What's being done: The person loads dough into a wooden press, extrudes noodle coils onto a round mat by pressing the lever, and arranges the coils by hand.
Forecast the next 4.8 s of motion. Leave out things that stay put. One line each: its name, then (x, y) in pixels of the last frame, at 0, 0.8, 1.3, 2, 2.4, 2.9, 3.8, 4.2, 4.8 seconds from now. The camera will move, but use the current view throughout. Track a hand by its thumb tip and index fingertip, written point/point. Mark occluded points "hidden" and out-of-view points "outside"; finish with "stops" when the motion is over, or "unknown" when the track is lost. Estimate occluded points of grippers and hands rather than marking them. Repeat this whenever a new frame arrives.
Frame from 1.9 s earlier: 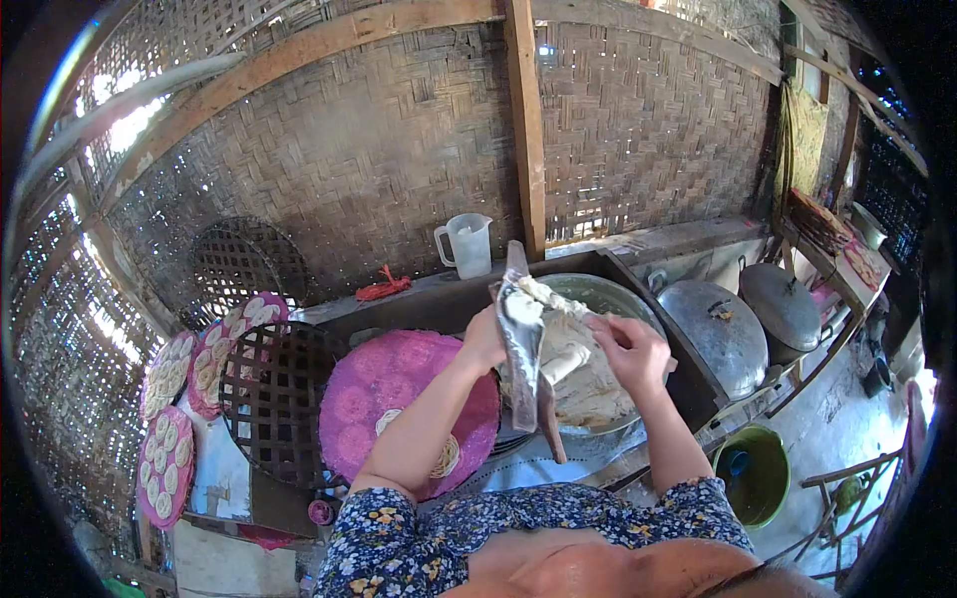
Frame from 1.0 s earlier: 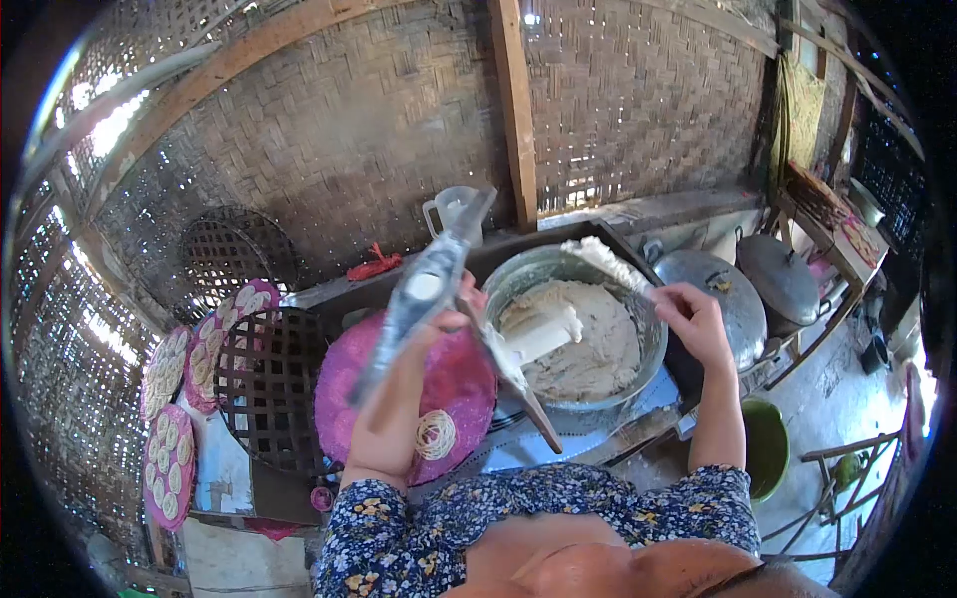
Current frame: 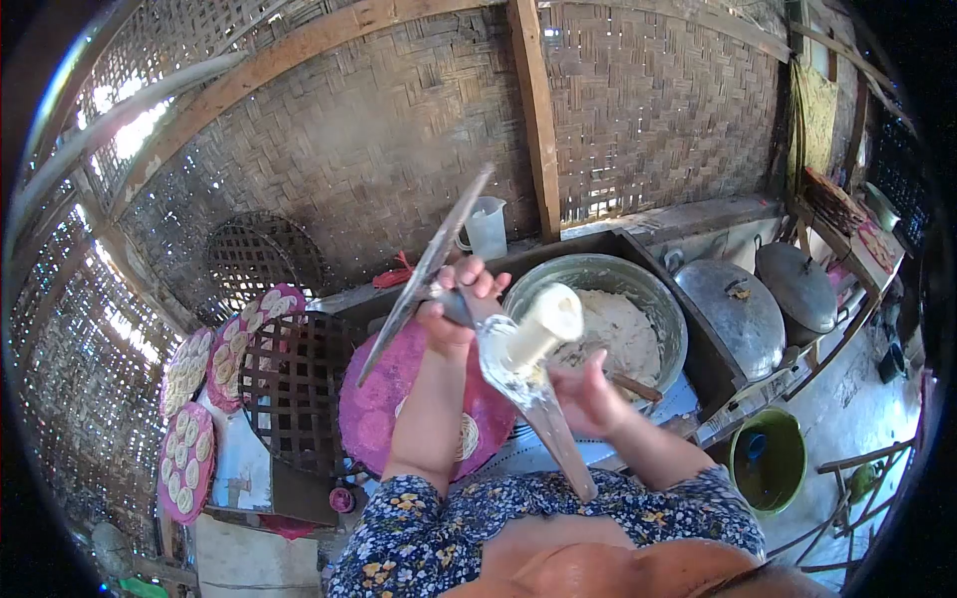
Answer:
wooden press half with metal cylinder: (428, 281) (475, 325) (491, 333) (449, 334) (442, 369) (441, 374) (402, 352) (419, 369) (457, 350)
wooden press handle with white plunger: (520, 363) (559, 345) (560, 319) (479, 318) (473, 336) (458, 352) (427, 336) (456, 357) (497, 344)
left hand: (438, 313)/(446, 288) (487, 349)/(481, 330) (498, 356)/(497, 336) (465, 340)/(466, 307) (339, 287)/(364, 253) (331, 309)/(357, 287) (280, 293)/(306, 268) (308, 307)/(338, 282) (480, 328)/(497, 334)
right hand: (591, 354)/(523, 362) (534, 408)/(587, 332) (545, 361)/(575, 263) (525, 363)/(496, 363) (529, 344)/(511, 386) (509, 368)/(516, 394) (500, 375)/(506, 356) (537, 401)/(537, 379) (543, 391)/(551, 372)

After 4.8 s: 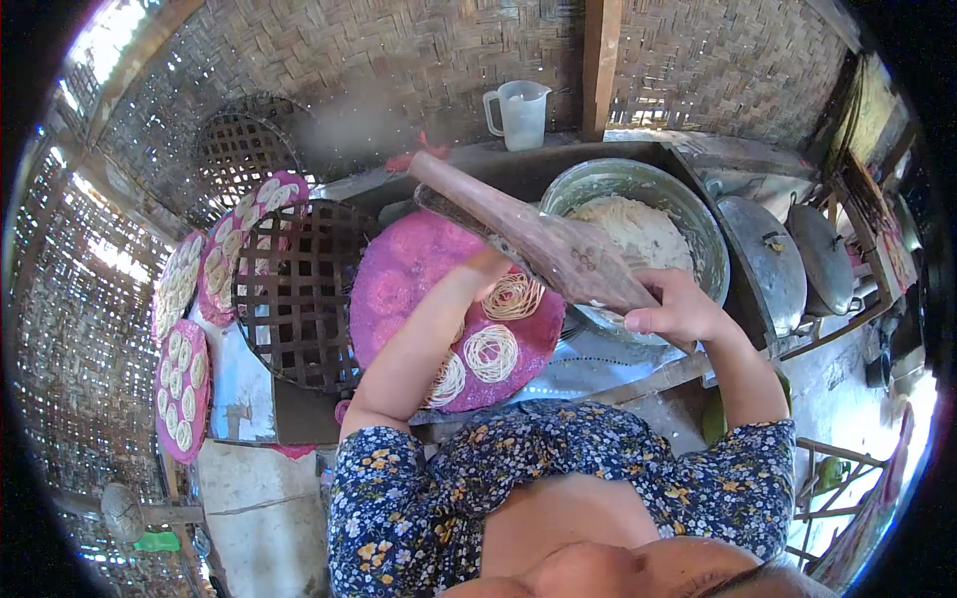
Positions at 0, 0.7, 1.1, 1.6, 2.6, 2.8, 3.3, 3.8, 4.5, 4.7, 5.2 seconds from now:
wooden press half with metal cylinder: (516, 256) (550, 222) (497, 238) (491, 234) (465, 202) (482, 216) (497, 199) (523, 172) (581, 177) (541, 205) (595, 272)
wooden press handle with white plunger: (568, 254) (593, 212) (529, 212) (508, 209) (497, 185) (520, 206) (543, 202) (554, 172) (605, 164) (564, 190) (644, 284)
left hand: (536, 229)/(549, 236) (506, 296)/(501, 262) (328, 138)/(410, 98) (355, 153)/(391, 122) (306, 134)/(349, 92) (326, 145)/(372, 107) (508, 166)/(525, 175) (507, 187)/(521, 210) (484, 224)/(461, 169) (541, 210)/(524, 194) (584, 279)/(581, 263)
right hand: (627, 323)/(621, 295) (636, 279)/(628, 278) (599, 249)/(583, 284) (554, 225)/(562, 257) (554, 224)/(566, 221) (576, 243)/(584, 239) (592, 242)/(608, 246) (597, 222)/(606, 223) (642, 213)/(627, 243) (610, 224)/(577, 269) (635, 302)/(645, 258)

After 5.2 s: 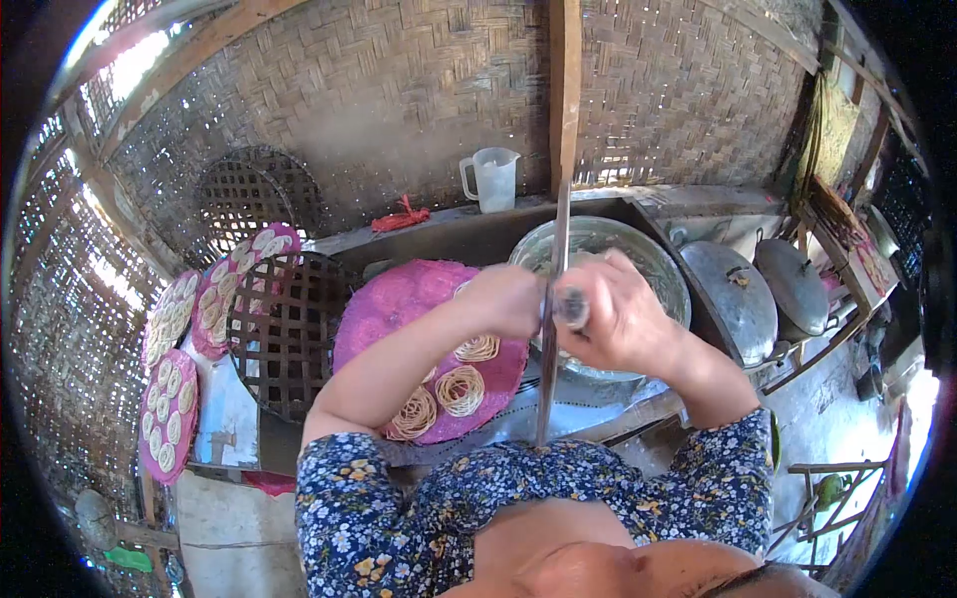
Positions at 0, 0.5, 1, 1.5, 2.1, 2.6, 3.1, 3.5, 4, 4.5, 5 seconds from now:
wooden press half with metal cylinder: (547, 311) (538, 302) (548, 305) (458, 262) (449, 309) (456, 310) (459, 319) (520, 303) (557, 306) (521, 283) (549, 296)
wooden press handle with white plunger: (570, 303) (664, 313) (650, 279) (597, 248) (541, 329) (548, 334) (538, 347) (549, 348) (577, 339) (546, 348) (559, 351)
wooden dough spatula: (621, 348) (621, 348) (621, 348) (642, 339) (671, 327) (629, 356) (634, 359) (656, 281) (627, 276) (649, 238) (614, 280)
left hand: (537, 317)/(534, 304) (526, 321)/(523, 304) (535, 324)/(536, 305) (512, 257)/(492, 205) (460, 296)/(459, 271) (502, 335)/(469, 279) (487, 333)/(473, 292) (535, 315)/(528, 284) (574, 325)/(565, 287) (543, 292)/(541, 272) (571, 302)/(551, 282)
right hand: (566, 321)/(565, 280) (662, 272)/(671, 222) (661, 224)/(689, 206) (627, 282)/(626, 262) (682, 330)/(680, 328) (631, 363)/(643, 359) (650, 365)/(646, 361) (686, 306)/(673, 299) (646, 279)/(649, 258) (691, 252)/(693, 222) (620, 290)/(623, 277)

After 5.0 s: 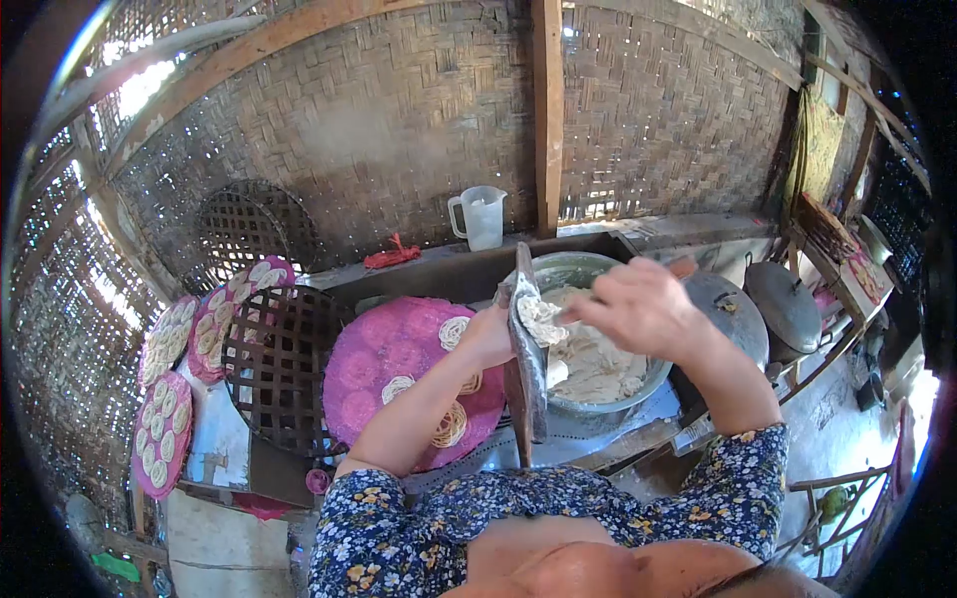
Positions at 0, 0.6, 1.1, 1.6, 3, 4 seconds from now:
wooden press half with metal cylinder: (528, 329) (518, 316) (518, 315) (544, 308) (297, 373) (267, 365)
wooden press handle with white plunger: (538, 381) (551, 382) (550, 363) (559, 369) (419, 375) (391, 371)
wooden dough spatula: (583, 309) (547, 308) (563, 311) (578, 294) (581, 470) (587, 469)
left hand: (549, 334)/(531, 315) (526, 319)/(526, 292) (525, 322)/(524, 299) (547, 301)/(550, 281) (311, 365)/(318, 334) (280, 360)/(282, 328)
right hand: (590, 319)/(592, 307) (577, 339)/(572, 330) (584, 324)/(597, 314) (596, 313)/(610, 310) (594, 472)/(610, 469) (607, 467)/(616, 460)

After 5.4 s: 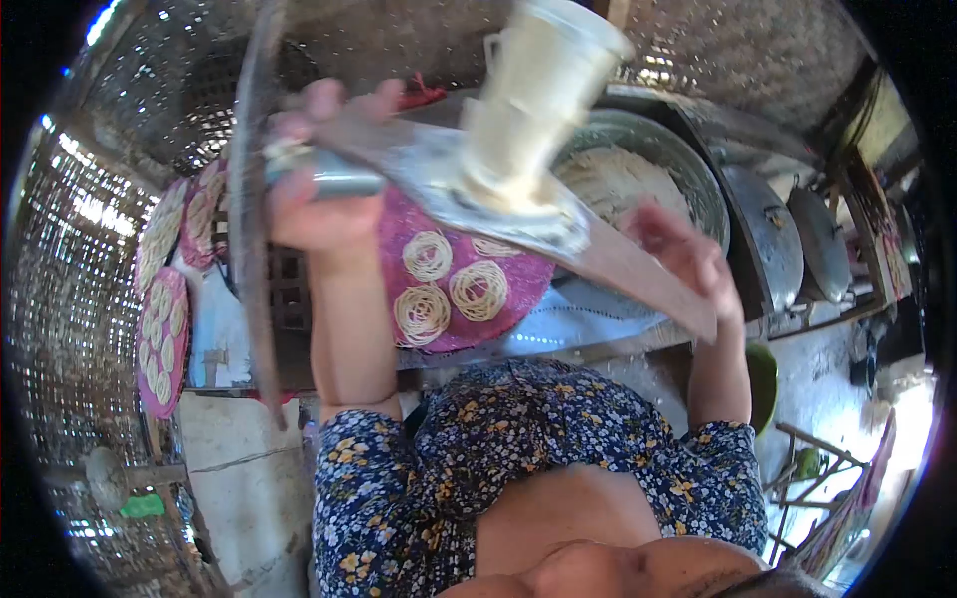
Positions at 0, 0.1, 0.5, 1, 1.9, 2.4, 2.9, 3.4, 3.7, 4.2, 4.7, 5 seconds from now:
wooden press half with metal cylinder: (266, 179) (289, 176) (385, 235) (402, 200) (419, 173) (420, 165) (400, 159) (395, 168) (438, 163) (451, 133) (387, 139) (324, 297)
wooden press handle with white plunger: (501, 194) (551, 230) (563, 186) (409, 163) (448, 130) (448, 142) (430, 130) (439, 145) (481, 147) (485, 125) (405, 119) (308, 274)
left hand: (296, 182)/(295, 128) (365, 190)/(362, 116) (410, 254)/(416, 182) (438, 240)/(417, 174) (281, 97)/(319, 64) (287, 126)/(317, 84) (253, 116)/(284, 68) (248, 123)/(287, 71) (309, 86)/(360, 55) (451, 153)/(468, 164) (421, 180)/(402, 150) (324, 243)/(307, 229)
right hand: (710, 254)/(642, 210) (718, 244)/(538, 279) (610, 227)/(534, 151) (462, 276)/(417, 169) (521, 141)/(505, 198) (526, 172)/(535, 184) (529, 180)/(527, 169) (529, 199)/(527, 184) (553, 202)/(548, 179) (544, 185)/(549, 167) (473, 179)/(476, 179) (470, 180)/(474, 171)

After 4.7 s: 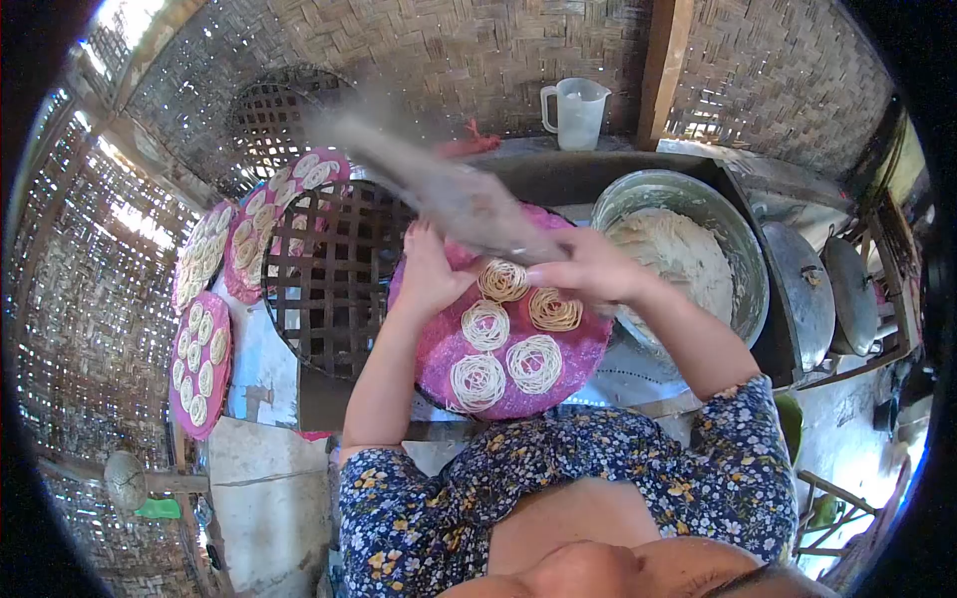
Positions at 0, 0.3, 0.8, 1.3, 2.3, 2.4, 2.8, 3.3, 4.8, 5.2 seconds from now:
wooden press half with metal cylinder: (449, 221) (374, 356) (361, 407) (371, 399) (469, 270) (486, 256) (500, 253) (502, 248) (494, 239) (530, 205)
wooden press handle with white plunger: (467, 202) (359, 333) (321, 404) (327, 392) (497, 249) (518, 237) (518, 225) (517, 227) (530, 233) (558, 198)
left hand: (476, 257)/(458, 224) (376, 304)/(360, 288) (312, 358)/(316, 377) (325, 348)/(336, 345) (485, 284)/(460, 250) (498, 283)/(478, 229) (352, 169)/(399, 131) (352, 184)/(385, 148) (515, 223)/(528, 226) (501, 231)/(498, 233)
right hand: (533, 275)/(532, 265) (521, 253)/(525, 242) (515, 273)/(520, 258) (514, 280)/(523, 264) (566, 283)/(541, 296) (567, 265)/(537, 309) (576, 231)/(566, 276) (576, 236)/(591, 262) (591, 267)/(603, 269) (605, 239)/(615, 245)

